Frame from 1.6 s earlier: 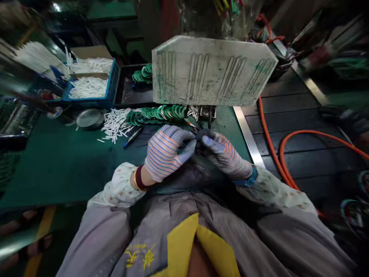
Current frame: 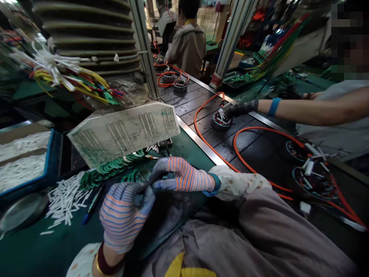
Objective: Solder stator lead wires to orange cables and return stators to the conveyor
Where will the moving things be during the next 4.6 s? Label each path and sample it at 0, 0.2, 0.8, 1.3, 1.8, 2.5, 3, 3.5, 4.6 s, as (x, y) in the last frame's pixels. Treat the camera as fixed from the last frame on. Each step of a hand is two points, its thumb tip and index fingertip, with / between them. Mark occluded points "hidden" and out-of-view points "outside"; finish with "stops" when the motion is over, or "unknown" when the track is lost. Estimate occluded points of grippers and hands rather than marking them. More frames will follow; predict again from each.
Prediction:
left hand: (145, 184)/(145, 190) (145, 184)/(146, 190) (145, 180)/(146, 185) (143, 181)/(145, 183) (138, 180)/(141, 179) (138, 189)/(147, 176) unknown
right hand: (150, 194)/(148, 187) (150, 197)/(147, 186) (149, 193)/(146, 183) (148, 191)/(147, 180) (150, 182)/(146, 178) (148, 183)/(146, 180) (147, 185)/(144, 176) (149, 192)/(145, 183) (163, 190)/(161, 188)

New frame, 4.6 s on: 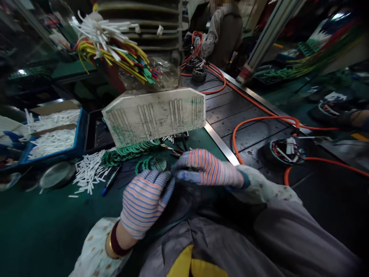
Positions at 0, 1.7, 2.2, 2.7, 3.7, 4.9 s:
stator with orange cable: (199, 75) (204, 86) (253, 102) (189, 193) (169, 204) (163, 208)
right hand: (181, 179)/(177, 177) (200, 93)/(203, 88) (270, 79)/(241, 91) (172, 215)/(174, 196) (189, 180)/(187, 173) (158, 185)/(165, 185)

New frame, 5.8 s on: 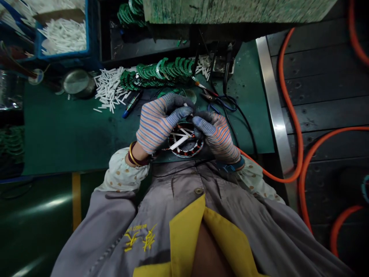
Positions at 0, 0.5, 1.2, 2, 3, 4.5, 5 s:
black soldering iron: (228, 65) (228, 65) (228, 65) (228, 65) (228, 65) (226, 106) (204, 123)
left hand: (198, 102)/(189, 109) (201, 105)/(190, 111) (196, 105)/(185, 110) (188, 140)/(194, 134) (185, 98)/(183, 95) (192, 122)/(181, 126) (190, 126)/(190, 126)
right hand: (188, 116)/(190, 124) (186, 120)/(189, 129) (192, 125)/(183, 126) (194, 151)/(187, 139) (196, 115)/(193, 113) (216, 103)/(214, 101) (194, 132)/(190, 124)

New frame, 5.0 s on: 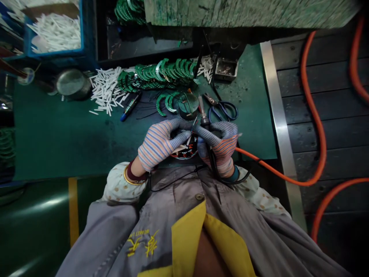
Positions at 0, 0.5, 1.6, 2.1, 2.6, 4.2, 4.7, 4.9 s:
black soldering iron: (206, 129) (210, 128) (207, 123) (207, 121) (207, 119) (211, 121) hidden hidden
left hand: (192, 133)/(192, 131) (193, 133)/(191, 136) (194, 117)/(187, 118) (189, 116)/(184, 114) (192, 114)/(184, 115) (187, 111)/(186, 113) (184, 109)/(183, 111) (183, 109)/(182, 110)
right hand: (196, 137)/(191, 129) (197, 132)/(199, 130) (196, 123)/(193, 113) unknown

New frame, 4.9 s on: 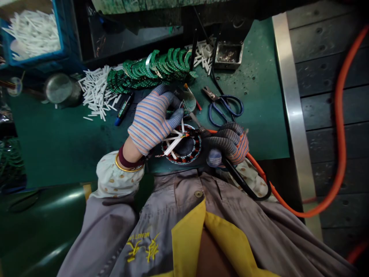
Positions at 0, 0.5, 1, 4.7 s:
black soldering iron: hidden hidden (204, 118) (213, 133)

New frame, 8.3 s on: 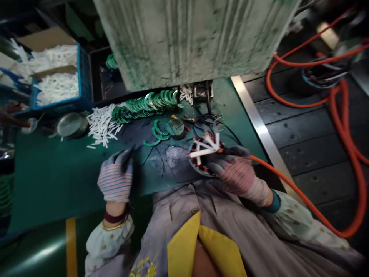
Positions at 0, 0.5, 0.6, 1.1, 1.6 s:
stator with orange cable: (206, 155) (320, 89) (326, 77) (310, 109) (310, 109)
small red-handled brush: (181, 123) (181, 123) (181, 123) (184, 125) (189, 131)
left hand: (133, 156)/(134, 149) (153, 143)/(154, 139) (153, 144)/(154, 140) (160, 130)/(173, 126) (171, 128)/(177, 124)
right hand: (209, 168)/(203, 163) (283, 98)/(288, 100) (274, 92)/(276, 89) (193, 130)/(188, 127) (197, 137)/(189, 128)

